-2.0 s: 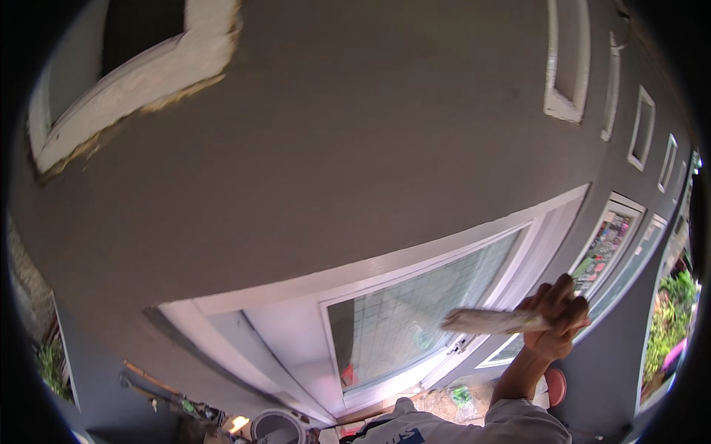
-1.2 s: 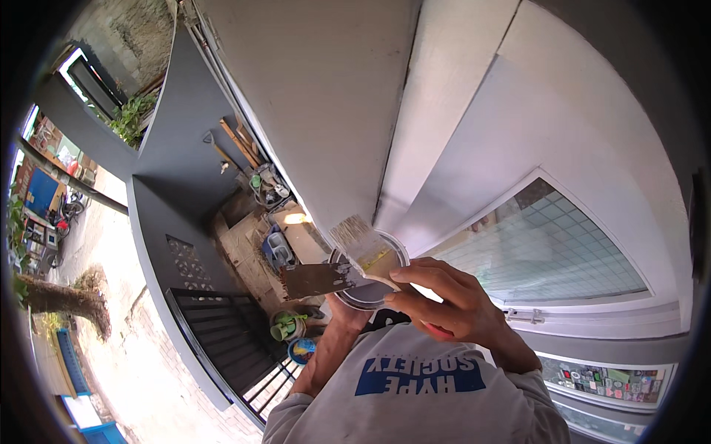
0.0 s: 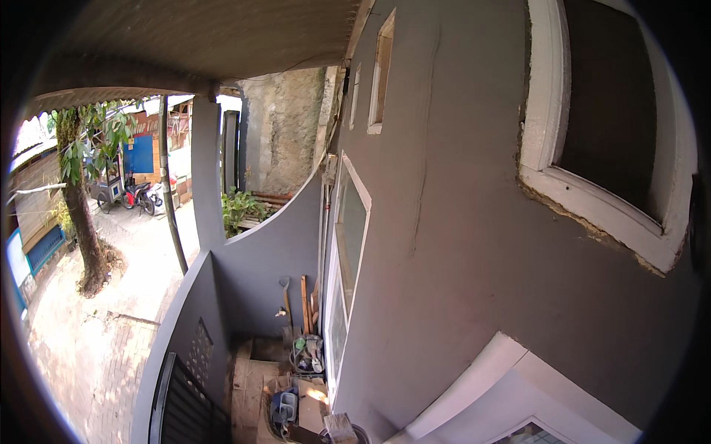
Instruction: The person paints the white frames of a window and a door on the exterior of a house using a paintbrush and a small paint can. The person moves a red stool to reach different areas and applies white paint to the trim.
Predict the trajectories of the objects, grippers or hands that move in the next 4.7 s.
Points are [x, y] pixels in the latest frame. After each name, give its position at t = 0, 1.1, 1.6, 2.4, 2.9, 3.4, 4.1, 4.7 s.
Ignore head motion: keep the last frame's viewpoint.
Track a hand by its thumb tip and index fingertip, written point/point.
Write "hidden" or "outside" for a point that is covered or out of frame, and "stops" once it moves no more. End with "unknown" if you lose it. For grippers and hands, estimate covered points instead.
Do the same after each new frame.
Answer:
paintbrush with red-tipped wooden handle: [344, 435] outside outside outside outside outside outside outside
small paint can with stirring stick: [349, 437] outside outside outside outside outside outside outside

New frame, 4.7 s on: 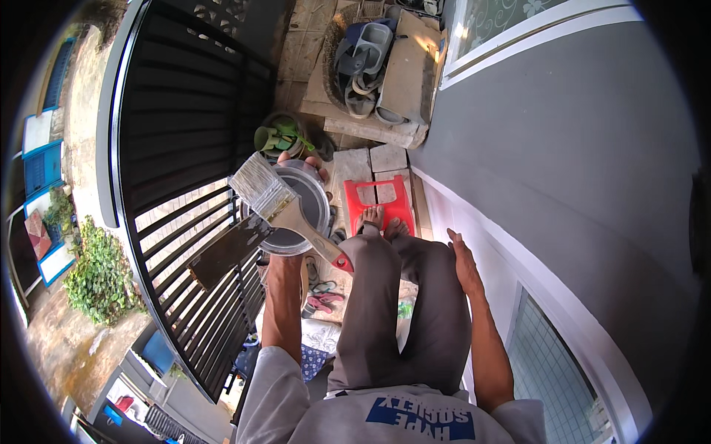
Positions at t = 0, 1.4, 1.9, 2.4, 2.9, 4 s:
paintbrush with red-tipped wooden handle: [288, 213] hidden [251, 137] [236, 200] [228, 253] [254, 287]
small paint can with stirring stick: [287, 208] [286, 142] [268, 147] [243, 199] [230, 253] [264, 277]
left hand: [267, 172]/[301, 156] [266, 131]/[294, 113] [252, 151]/[284, 128] [228, 204]/[253, 179] [219, 254]/[237, 236] [254, 271]/[274, 252]
right hand: [458, 237]/[451, 230] [414, 237]/[417, 239] [401, 217]/[406, 219] [413, 229]/[423, 225] [393, 247]/[408, 229] [373, 247]/[404, 232]

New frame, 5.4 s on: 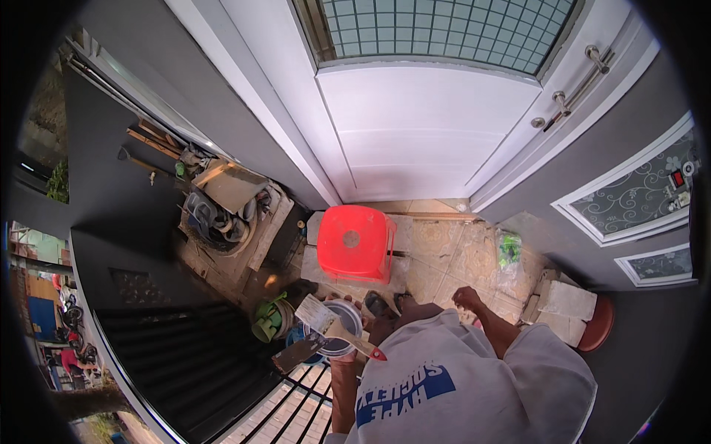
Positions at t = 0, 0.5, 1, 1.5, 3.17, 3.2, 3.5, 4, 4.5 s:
paintbrush with red-tipped wooden handle: [337, 329] [306, 321] [321, 312] [384, 302] [587, 213] [585, 211] [577, 205] [574, 190] [555, 194]
small paint can with stirring stick: [337, 326] [309, 319] [323, 309] [388, 299] [533, 225] [533, 223] [532, 221] [523, 205] [518, 194]
left hand: [317, 316]/[329, 296] [294, 311]/[309, 291] [309, 300]/[325, 280] [376, 298]/[388, 275] [507, 222]/[519, 211] [509, 222]/[521, 210] [507, 221]/[519, 209] [496, 201]/[510, 194] [497, 186]/[510, 182]
right hand: [453, 300]/[453, 300] [449, 315]/[450, 319] [453, 319]/[454, 321] [488, 302]/[491, 310] [587, 210]/[591, 207] [585, 208]/[588, 204] [577, 202]/[580, 200] [587, 182]/[580, 185] [573, 201]/[562, 199]

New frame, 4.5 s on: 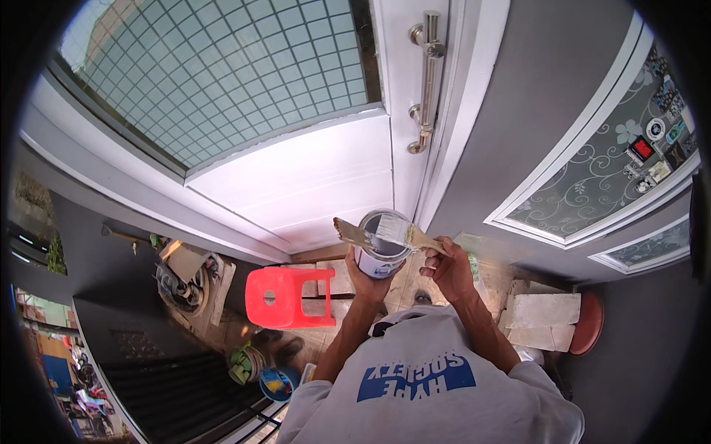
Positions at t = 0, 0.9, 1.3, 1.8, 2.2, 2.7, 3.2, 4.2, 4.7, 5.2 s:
paintbrush with red-tipped wooden handle: [419, 238] [452, 143] [450, 139] [455, 112] [459, 102] [459, 96] [449, 125] [514, 55] [493, 58] [488, 46]
small paint can with stirring stick: [383, 243] [343, 272] [340, 273] [339, 271] [338, 272] [338, 270] [339, 270] [347, 267] [350, 266] [342, 268]
left hand: [349, 244]/[375, 231] [315, 280]/[341, 260] [315, 282]/[338, 262] [314, 280]/[339, 260] [312, 283]/[337, 261] [311, 278]/[336, 257] [313, 276]/[340, 257] [323, 271]/[349, 256] [324, 270]/[352, 253] [317, 275]/[343, 254]
right hand: [447, 240]/[433, 240] [450, 168]/[454, 141] [450, 169]/[454, 143] [451, 148]/[457, 119] [458, 137]/[460, 107] [457, 128]/[458, 102] [451, 147]/[450, 124] [515, 92]/[517, 61] [475, 109]/[498, 66] [460, 89]/[489, 51]

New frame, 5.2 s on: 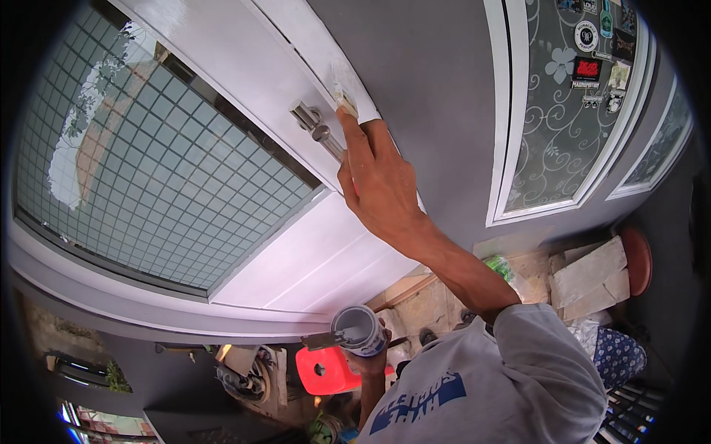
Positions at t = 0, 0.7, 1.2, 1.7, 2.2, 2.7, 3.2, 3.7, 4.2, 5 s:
paintbrush with red-tipped wooden handle: [347, 108] [365, 130] [374, 157] [387, 172] [392, 178] [387, 158] [370, 144] [365, 143] [356, 138] [364, 111]
small paint can with stirring stick: [358, 331] [360, 326] [360, 325] [359, 324] [376, 329] [386, 337] stops
left hand: [337, 344]/[356, 318] [339, 338]/[358, 312] [339, 336]/[356, 312] [340, 334]/[359, 311] [356, 341]/[375, 315] [369, 349]/[385, 322] [366, 353]/[382, 325] stops
right hand: [347, 163]/[346, 115] [372, 181]/[372, 139] [382, 202]/[379, 164] [398, 214]/[393, 180] [401, 214]/[396, 183] [402, 197]/[390, 168] [383, 190]/[374, 158] [378, 183]/[367, 151] [369, 184]/[360, 148] [372, 159]/[368, 121]

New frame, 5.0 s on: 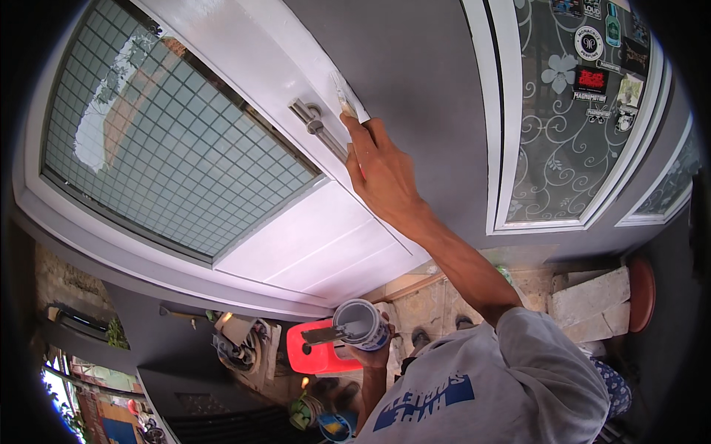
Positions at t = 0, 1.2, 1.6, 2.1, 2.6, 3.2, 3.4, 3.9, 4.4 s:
paintbrush with red-tipped wooden handle: [348, 110] [336, 117] [352, 136] [321, 82] [323, 85] [319, 69] [317, 57] outside [313, 50]
small paint can with stirring stick: [360, 324] [362, 319] [362, 320] [365, 316] [365, 317] [362, 318] [363, 316] [366, 311] [367, 305]
left hand: [341, 337]/[362, 311] [343, 326]/[363, 305] [342, 328]/[362, 306] [344, 326]/[365, 302] [347, 325]/[364, 305] [343, 325]/[360, 306] [343, 326]/[361, 305] [346, 322]/[364, 300] [346, 317]/[365, 295]
right hand: [353, 153]/[350, 119] [355, 150]/[338, 124] [370, 159]/[355, 138] [350, 111]/[329, 92] [350, 118]/[326, 95] [346, 91]/[319, 68] [350, 85]/[322, 64] [287, 2]/outside [321, 45]/[316, 40]

